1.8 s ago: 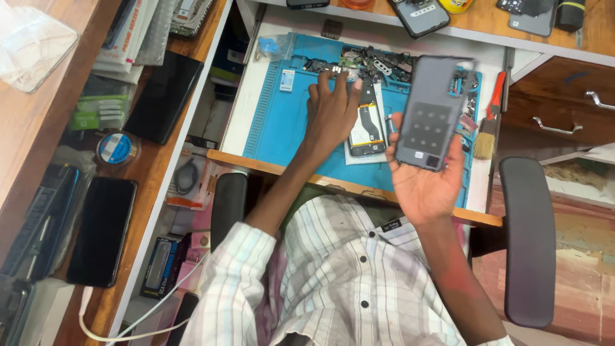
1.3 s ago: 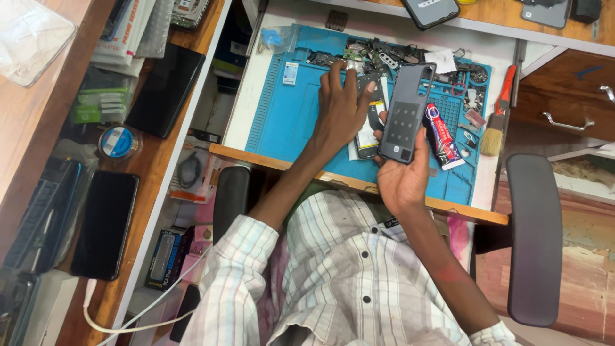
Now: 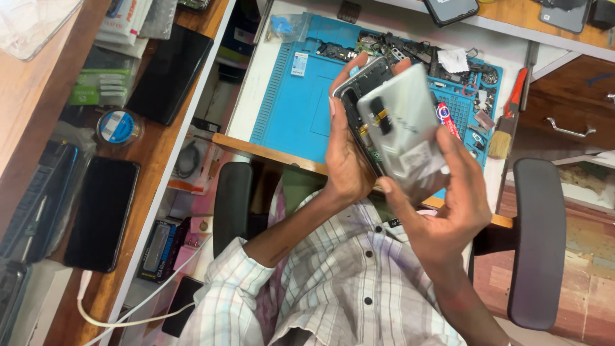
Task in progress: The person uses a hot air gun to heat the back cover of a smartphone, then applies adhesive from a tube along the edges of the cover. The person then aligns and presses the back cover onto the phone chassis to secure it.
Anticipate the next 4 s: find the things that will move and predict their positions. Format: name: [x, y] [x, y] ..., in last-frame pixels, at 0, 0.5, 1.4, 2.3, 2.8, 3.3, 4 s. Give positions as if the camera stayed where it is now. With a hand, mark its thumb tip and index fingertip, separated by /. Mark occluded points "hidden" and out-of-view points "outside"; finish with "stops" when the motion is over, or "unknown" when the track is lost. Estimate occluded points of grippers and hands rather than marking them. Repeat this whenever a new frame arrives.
smartphone body with black screen: [373, 120] [382, 126] [385, 132] [376, 134] [384, 147] [416, 166] [406, 172]
silver phone back cover: [406, 133] [387, 132] [387, 133] [376, 134] [384, 147] [416, 167] [405, 174]
left hand: [328, 99]/[361, 64] [326, 102]/[364, 69] [336, 108]/[369, 73] [342, 96]/[372, 62] [399, 133]/[399, 92] [433, 171]/[429, 123] [378, 132]/[417, 109]
right hand: [382, 179]/[445, 130] [370, 176]/[425, 130] [364, 184]/[418, 129] [419, 173]/[420, 138] [415, 165]/[433, 156] [455, 154]/[461, 122] [439, 129]/[438, 114]

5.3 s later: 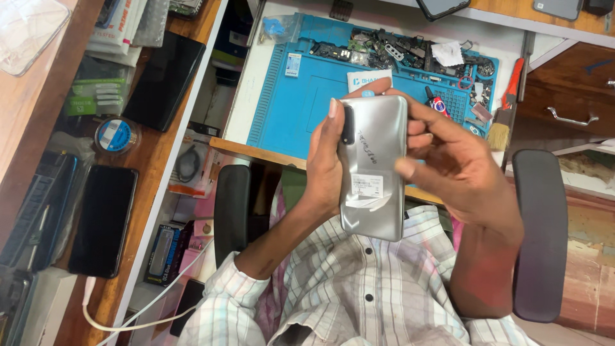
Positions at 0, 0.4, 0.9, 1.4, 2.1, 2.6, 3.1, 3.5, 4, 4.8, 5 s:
smartphone body with black screen: [373, 167] [366, 156] [353, 143] [338, 129] [310, 124] [315, 128] [318, 131] [330, 139] [340, 130] [321, 128] [322, 128]
silver phone back cover: [373, 167] [366, 156] [353, 143] [338, 129] [310, 124] [316, 128] [321, 131] [333, 139] [341, 130] [321, 128] [322, 128]
left hand: [329, 101]/[382, 87] [317, 96]/[369, 78] [304, 90]/[354, 62] [358, 123]/[343, 59] [304, 95]/[297, 61] [258, 104]/[284, 56] [282, 110]/[300, 66] [287, 114]/[322, 70] [336, 118]/[341, 71] [330, 112]/[284, 55] [332, 112]/[286, 54]
right hand: [401, 172]/[399, 104] [387, 197]/[381, 139] [390, 174]/[375, 191] [389, 160]/[367, 162] [339, 184]/[343, 171] [338, 184]/[340, 162] [353, 187]/[334, 157] [367, 190]/[336, 146] [360, 192]/[341, 155] [378, 181]/[366, 156] [390, 173]/[368, 156]

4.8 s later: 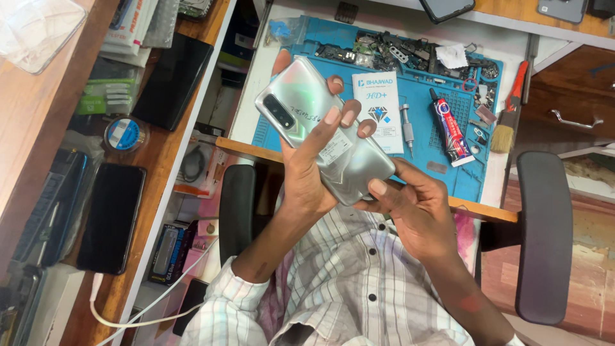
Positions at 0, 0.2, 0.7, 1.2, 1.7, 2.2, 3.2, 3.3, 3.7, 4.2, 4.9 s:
smartphone body with black screen: [325, 132] [326, 131] [343, 128] [325, 118] [342, 126] [331, 125] [323, 132] [322, 133] [337, 134] [342, 149] [337, 141]
silver phone back cover: [325, 132] [326, 131] [343, 128] [325, 118] [342, 126] [331, 125] [324, 132] [325, 133] hidden hidden hidden
clear printed screen protector film: hidden hidden hidden hidden hidden hidden hidden hidden [325, 134] [328, 151] [328, 160]
left hand: [334, 116]/[289, 60] [337, 116]/[291, 59] [380, 135]/[320, 47] [351, 130]/[320, 73] [365, 138]/[342, 80] [354, 146]/[335, 79] [322, 124]/[306, 80] [302, 118]/[303, 84] [315, 119]/[350, 98] [349, 146]/[342, 95] [302, 115]/[338, 90]
right hand: [382, 184]/[370, 160] [393, 176]/[371, 159] [413, 167]/[384, 172] [394, 156]/[391, 148] [369, 155]/[371, 140] [397, 128]/[400, 120] [322, 190]/[337, 135] [327, 177]/[342, 132] [359, 165]/[352, 144] [377, 116]/[379, 92] [352, 145]/[347, 144]

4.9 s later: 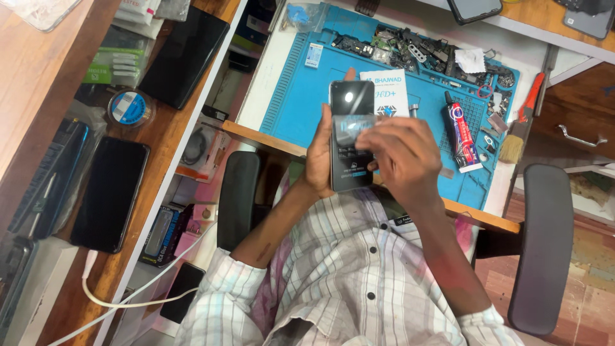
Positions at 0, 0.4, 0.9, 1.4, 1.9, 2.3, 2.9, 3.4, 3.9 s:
smartphone body with black screen: [353, 136] [327, 122] [313, 118] [334, 121] [343, 129] [346, 131] [350, 136] [359, 148] [350, 144]
clear printed screen protector film: [356, 152] [361, 188] [392, 102] [387, 111] [394, 115] [397, 113] stops
small white cleaning wipe: [470, 61] [470, 61] [470, 61] [470, 61] [470, 61] [470, 61] [484, 63] [453, 74] [408, 100]
left hand: [320, 105]/[358, 83] [292, 98]/[313, 67] [278, 92]/[319, 78] [303, 96]/[325, 64] [310, 99]/[339, 63] [315, 102]/[362, 97] [363, 127]/[346, 85] [372, 150]/[387, 121] [358, 138]/[386, 112]
right hand: [369, 140]/[365, 138] [389, 201]/[403, 208] [404, 57]/[407, 51] [375, 73]/[387, 58] [368, 104]/[374, 78] [360, 106]/[375, 69] [475, 72]/[489, 58] [466, 79]/[462, 76] [415, 99]/[406, 96]

